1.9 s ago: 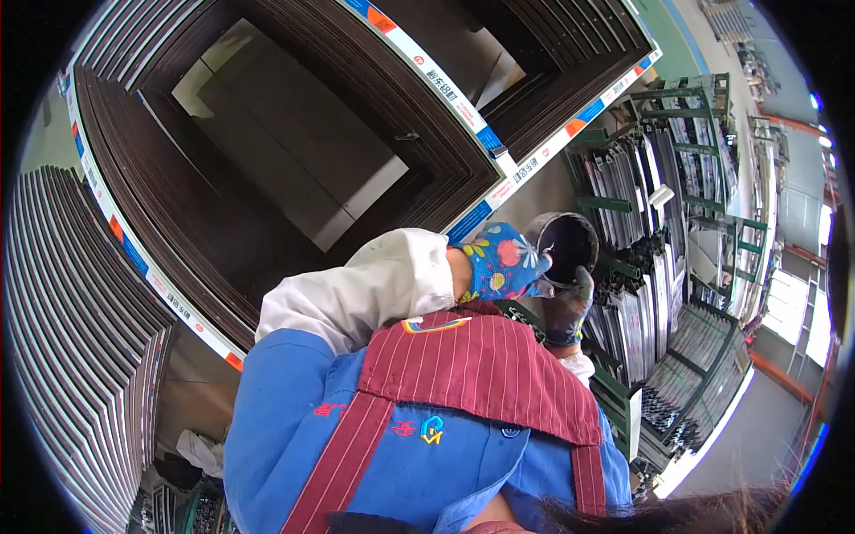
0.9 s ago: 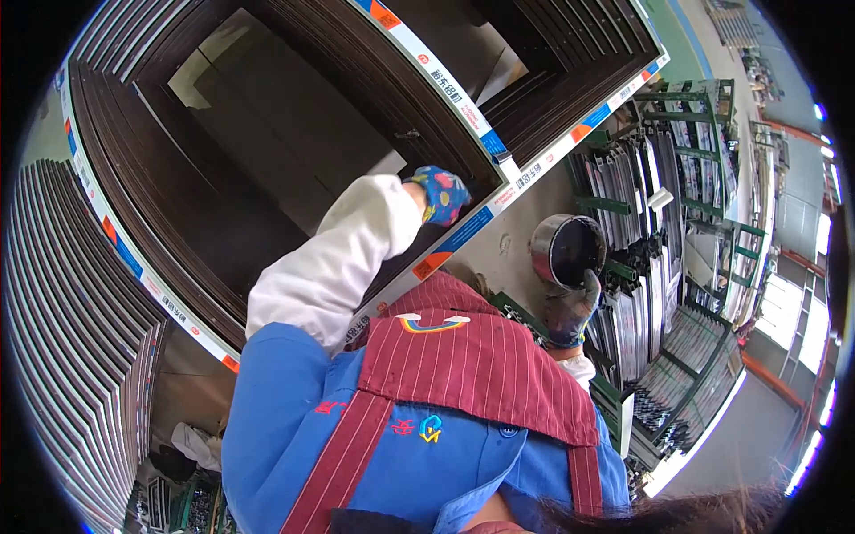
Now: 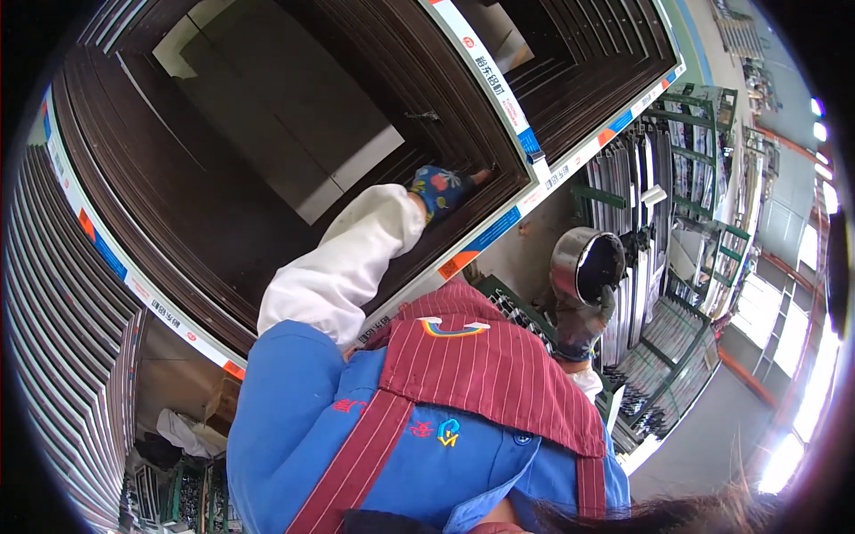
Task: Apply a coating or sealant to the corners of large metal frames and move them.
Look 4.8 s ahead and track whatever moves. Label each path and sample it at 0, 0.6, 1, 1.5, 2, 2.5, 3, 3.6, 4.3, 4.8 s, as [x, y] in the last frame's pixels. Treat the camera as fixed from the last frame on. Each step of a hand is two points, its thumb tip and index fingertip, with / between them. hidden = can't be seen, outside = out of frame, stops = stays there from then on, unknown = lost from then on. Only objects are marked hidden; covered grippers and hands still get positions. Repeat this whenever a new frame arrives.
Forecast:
small metal pot of dark sealant: [588, 264] [596, 275] [598, 275] [597, 276] [597, 278] [601, 275] [602, 275] [601, 275] [607, 235] [550, 129]
left hand: [467, 187]/[484, 169] [480, 188]/[496, 166] [477, 191]/[494, 165] [481, 181]/[496, 169] [477, 183]/[475, 185] [459, 173]/[457, 167] [468, 174]/[468, 163] [473, 185]/[469, 178] [482, 192]/[484, 183] [447, 162]/[453, 141]
right hand: [604, 296]/[594, 270] [614, 305]/[601, 278] [613, 306]/[605, 280] [614, 306]/[604, 279] [616, 310]/[608, 282] [620, 309]/[606, 275] [623, 309]/[614, 278] [621, 309]/[611, 278] [629, 262]/[614, 238] [587, 146]/[569, 128]

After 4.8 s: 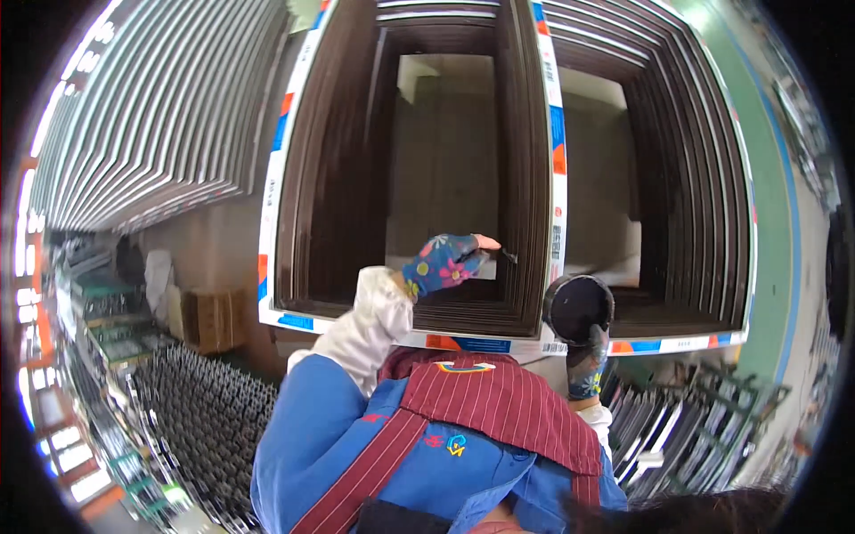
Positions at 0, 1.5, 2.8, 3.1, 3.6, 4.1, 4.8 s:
small metal pot of dark sealant: [578, 308] [470, 224] [472, 225] [472, 225] [470, 225] [472, 226] [477, 232]
left hand: [487, 269]/[502, 260] [310, 287]/[280, 315] [304, 285]/[286, 309] [307, 278]/[277, 299] [303, 290]/[276, 317] [435, 247]/[413, 225] [350, 290]/[332, 289]
right hand: [597, 336]/[594, 317] [493, 219]/[477, 205] [500, 220]/[482, 209] [499, 219]/[481, 210] [497, 218]/[479, 209] [497, 219]/[481, 208] [505, 223]/[488, 215]

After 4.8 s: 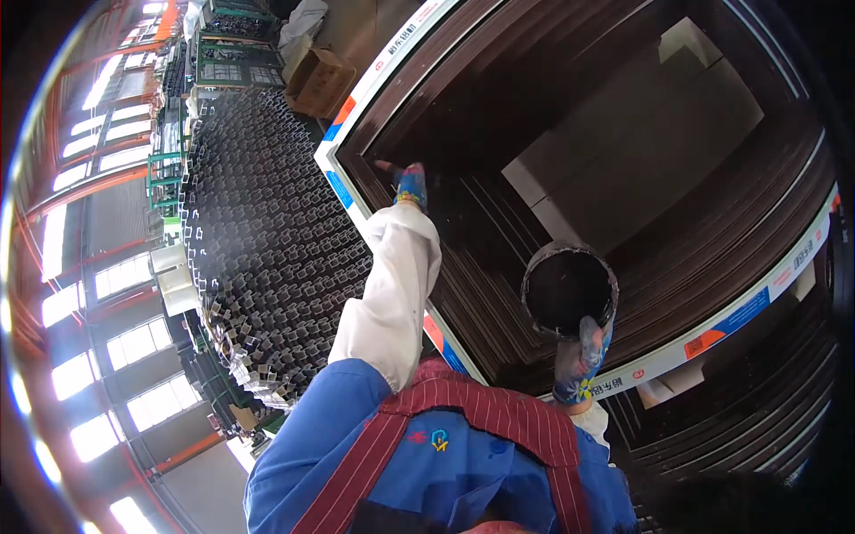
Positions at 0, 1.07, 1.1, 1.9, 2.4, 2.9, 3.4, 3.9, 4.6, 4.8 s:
small metal pot of dark sealant: [569, 290] [569, 297] [568, 297] [566, 295] hidden hidden hidden hidden [603, 283] [595, 312]
left hand: [439, 178]/[424, 161] [414, 150]/[393, 146] [412, 149]/[391, 146] [405, 157]/[394, 154] [415, 171]/[411, 175] [390, 159]/[383, 159] [507, 181]/[496, 142] [453, 287]/[469, 254] [463, 281]/[464, 241] [440, 287]/[444, 246]
right hand: [594, 325]/[601, 282] [594, 339]/[596, 308] stops

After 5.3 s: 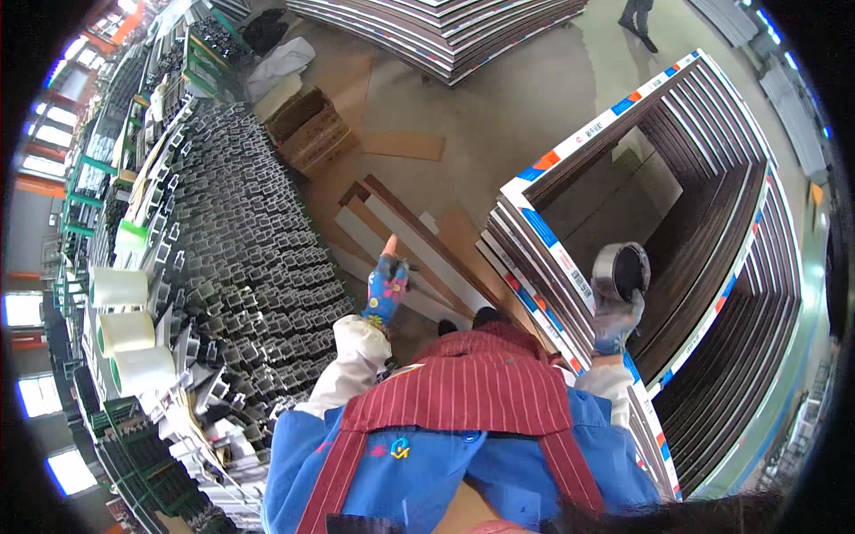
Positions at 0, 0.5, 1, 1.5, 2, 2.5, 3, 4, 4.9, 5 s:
small metal pot of dark sealant: [621, 274] [534, 166] [479, 109] [509, 82] [601, 66] [640, 85] [668, 109] [689, 126] [675, 129] [674, 131]
left hand: [401, 262]/[396, 239] [395, 191]/[398, 160] [429, 89]/[453, 77] [487, 68]/[500, 65] [580, 41]/[589, 43] [633, 42]/[644, 48] [673, 96]/[687, 103] [681, 95]/[684, 102] [677, 94]/[676, 103] [676, 100]/[680, 105]
right hand: [642, 294]/[629, 273] [550, 177]/[548, 163] [494, 116]/[498, 113] [519, 91]/[528, 93] [608, 73]/[616, 83] [643, 89]/[648, 101] [664, 109]/[670, 131] [689, 122]/[686, 148] [672, 128]/[677, 149] [672, 134]/[676, 153]

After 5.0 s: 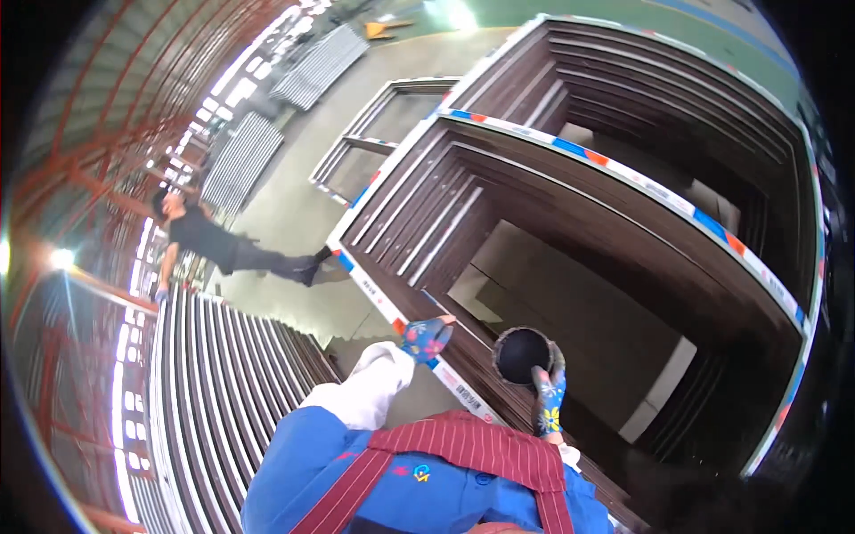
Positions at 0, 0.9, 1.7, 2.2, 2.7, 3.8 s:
small metal pot of dark sealant: [524, 356] [552, 347] [372, 285] [319, 245] [317, 203] [380, 82]
left hand: [448, 328]/[451, 318] [430, 320]/[427, 307] [336, 336]/[332, 330] [301, 370]/[300, 371] [297, 250]/[296, 255] [374, 84]/[383, 86]
right hand: [536, 367]/[552, 345] [567, 362]/[572, 346] [374, 294]/[379, 282] [320, 243]/[325, 241] [314, 205]/[321, 202] [381, 77]/[390, 78]

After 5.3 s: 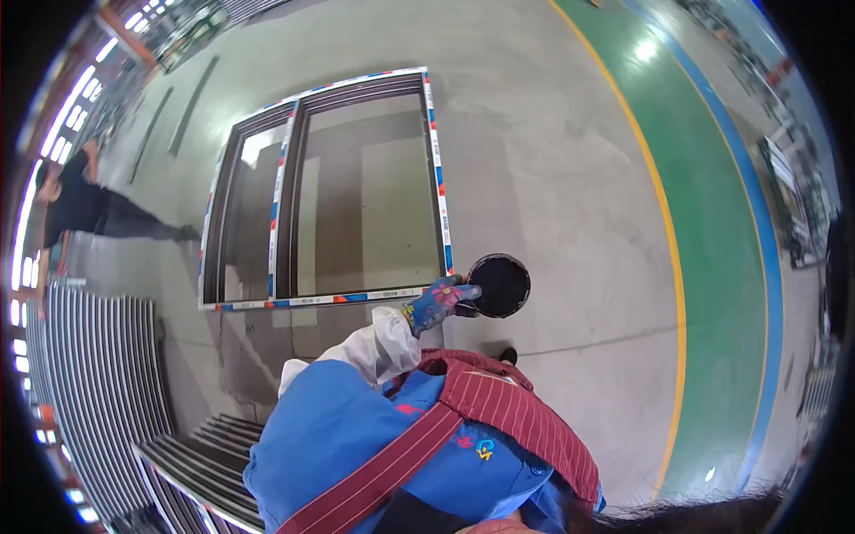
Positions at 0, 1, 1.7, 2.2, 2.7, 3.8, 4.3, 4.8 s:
small metal pot of dark sealant: [497, 286] [416, 167] [400, 157] [413, 167] [449, 202] [679, 366] [678, 412] outside
large brown metal frame with crossbar: [285, 195] [285, 195] [278, 174] [274, 204] [265, 195] [113, 305] outside outside
left hand: [478, 288]/[483, 286] [412, 177]/[415, 179] [407, 142]/[401, 170] [413, 153]/[414, 180] [457, 190]/[450, 211] [695, 347]/[682, 354] [689, 402]/[680, 405] [644, 528]/[636, 527]
right hand: [581, 498]/[582, 495] [535, 167]/[526, 152] [443, 154]/[428, 155] [444, 161]/[438, 166] [442, 152]/[428, 158] [445, 185]/[418, 207] [451, 451]/[437, 460] outside

